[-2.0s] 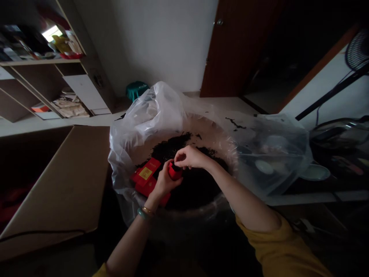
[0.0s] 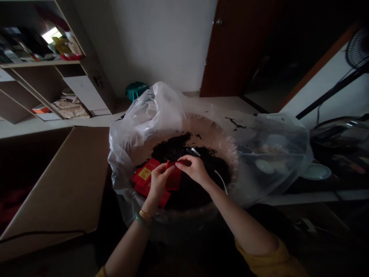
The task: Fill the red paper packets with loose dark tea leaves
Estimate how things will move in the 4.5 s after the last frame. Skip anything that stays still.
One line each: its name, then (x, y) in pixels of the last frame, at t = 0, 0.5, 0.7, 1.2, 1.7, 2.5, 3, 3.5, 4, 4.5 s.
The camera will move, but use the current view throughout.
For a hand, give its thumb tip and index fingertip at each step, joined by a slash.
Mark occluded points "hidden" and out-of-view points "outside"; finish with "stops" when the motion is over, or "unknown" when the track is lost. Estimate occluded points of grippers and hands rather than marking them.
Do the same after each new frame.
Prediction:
left hand: (174, 166)/(174, 166) (184, 181)/(179, 175) (183, 183)/(179, 177) (182, 180)/(177, 172) (182, 178)/(174, 174) (173, 162)/(175, 167) (175, 164)/(176, 165) (179, 167)/(179, 165) (183, 176)/(178, 167) (178, 169)/(176, 176)
right hand: (175, 164)/(177, 162) (181, 164)/(176, 166) (184, 176)/(178, 175) (182, 165)/(178, 162) (172, 171)/(173, 170) (173, 163)/(177, 161) (178, 162)/(179, 164) (178, 166)/(180, 166) (178, 170)/(176, 167) (175, 166)/(176, 168)

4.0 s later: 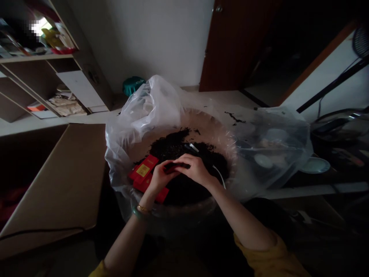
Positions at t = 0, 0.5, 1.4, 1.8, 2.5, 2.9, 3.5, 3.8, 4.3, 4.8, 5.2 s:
red paper packet with gold label: (171, 169) (174, 174) (172, 177) (172, 176) (175, 181) (175, 181) (175, 183) (175, 183) (175, 183) (169, 168) (120, 179)
black handheld heat sealer with white cord: (198, 152) (198, 152) (196, 151) (198, 145) (178, 162) (179, 165) (178, 164) (178, 163) (178, 164) (196, 142) (194, 147)
left hand: (180, 174)/(176, 164) (175, 166)/(173, 174) (182, 169)/(179, 167) (179, 167)/(178, 167) (182, 170)/(180, 171) (184, 173)/(180, 170) (185, 173)/(180, 172) (183, 170)/(180, 172) (183, 171)/(180, 170) (168, 167)/(168, 167) (151, 165)/(144, 156)
right hand: (175, 168)/(173, 165) (172, 164)/(173, 165) (190, 154)/(193, 148) (194, 151)/(193, 146) (178, 168)/(174, 162) (180, 173)/(175, 162) (178, 170)/(174, 163) (178, 169)/(174, 163) (179, 171)/(175, 163) (193, 147)/(192, 144) (191, 152)/(192, 146)

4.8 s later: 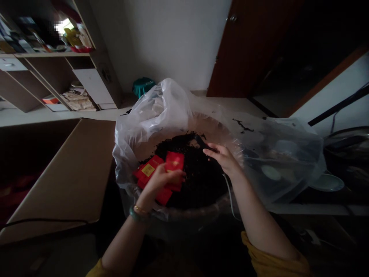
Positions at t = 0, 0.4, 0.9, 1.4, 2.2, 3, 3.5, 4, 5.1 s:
red paper packet with gold label: (175, 169) (128, 175) (7, 190) stops
red paper packet with gold label: (148, 170) (150, 165) (161, 163) (173, 175) (171, 169) (171, 174) (174, 173) (159, 165) (157, 163)
black handheld heat sealer with white cord: (205, 145) (202, 150) (198, 158) stops
left hand: (177, 168)/(175, 167) (158, 164)/(151, 154) (164, 168)/(163, 161) (179, 173)/(176, 174) (168, 166)/(170, 160) (165, 166)/(171, 162) (172, 180)/(177, 164) (164, 169)/(159, 157) (162, 168)/(157, 156)
right hand: (201, 150)/(200, 147) (198, 155)/(198, 149) (192, 162)/(193, 154) (181, 165)/(177, 156) (180, 167)/(181, 168) (180, 170)/(173, 170) (178, 170)/(169, 172) (180, 170)/(179, 160) (178, 166)/(173, 160)

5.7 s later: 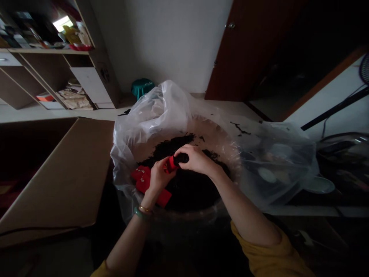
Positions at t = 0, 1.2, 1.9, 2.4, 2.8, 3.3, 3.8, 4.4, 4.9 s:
red paper packet with gold label: (170, 165) (172, 165) (174, 167) (176, 167) (178, 173) (176, 176) stops
left hand: (173, 170)/(170, 158) (175, 171)/(172, 158) (177, 175)/(172, 164) (179, 177)/(173, 171) (183, 174)/(181, 170) (177, 166)/(176, 165) (179, 169)/(176, 161) (181, 179)/(179, 168) (181, 180)/(180, 175)
right hand: (180, 163)/(174, 158) (178, 162)/(170, 155) (177, 163)/(178, 167) (179, 163)/(181, 167) (178, 165)/(179, 166) (177, 165)/(176, 165) (176, 164)/(177, 165) (177, 173)/(173, 170) (176, 176)/(179, 178)

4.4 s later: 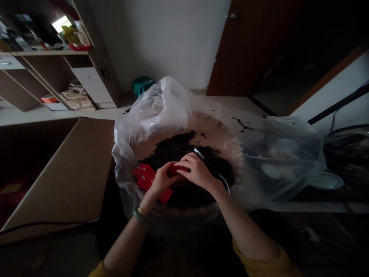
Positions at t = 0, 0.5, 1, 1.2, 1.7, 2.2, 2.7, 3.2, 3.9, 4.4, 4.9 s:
red paper packet with gold label: (175, 172) (176, 174) (180, 180) (177, 181) (172, 180) (173, 179) (174, 178) (176, 182) (175, 182) (176, 181) (173, 179)
black handheld heat sealer with white cord: (202, 156) (202, 156) (202, 156) (202, 156) (202, 156) (202, 157) (199, 154) (182, 165) (183, 165) (185, 164) (200, 157)
left hand: (182, 176)/(179, 165) (181, 177)/(180, 172) (180, 168)/(178, 171) (181, 172)/(180, 172) (182, 178)/(178, 175) (183, 176)/(179, 173) (184, 175)/(180, 172) (187, 178)/(182, 176) (186, 177)/(181, 175) (187, 178)/(183, 174) (176, 164)/(174, 164)
right hand: (177, 170)/(173, 167) (176, 173)/(179, 175) (175, 163)/(177, 165) (173, 162)/(174, 167) (170, 164)/(174, 169) (199, 160)/(203, 152) (196, 162)/(196, 152) (182, 170)/(179, 162) (185, 171)/(181, 163) (185, 169)/(181, 162) (198, 162)/(198, 155)

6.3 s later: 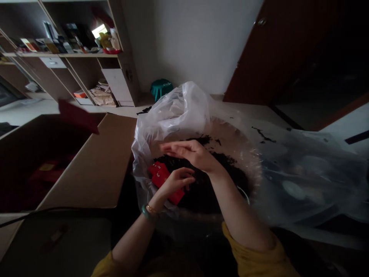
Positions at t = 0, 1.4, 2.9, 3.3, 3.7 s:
red paper packet with gold label: (175, 195) (191, 183) (192, 181) (193, 184) (195, 180)
left hand: (197, 180)/(196, 175) (192, 176)/(189, 175) (187, 177)/(189, 174) (188, 177)/(192, 176) (190, 184)/(188, 167)
right hand: (171, 147)/(163, 145) (200, 178)/(201, 164) (197, 185)/(192, 181) (198, 189)/(190, 185) (204, 179)/(190, 177)

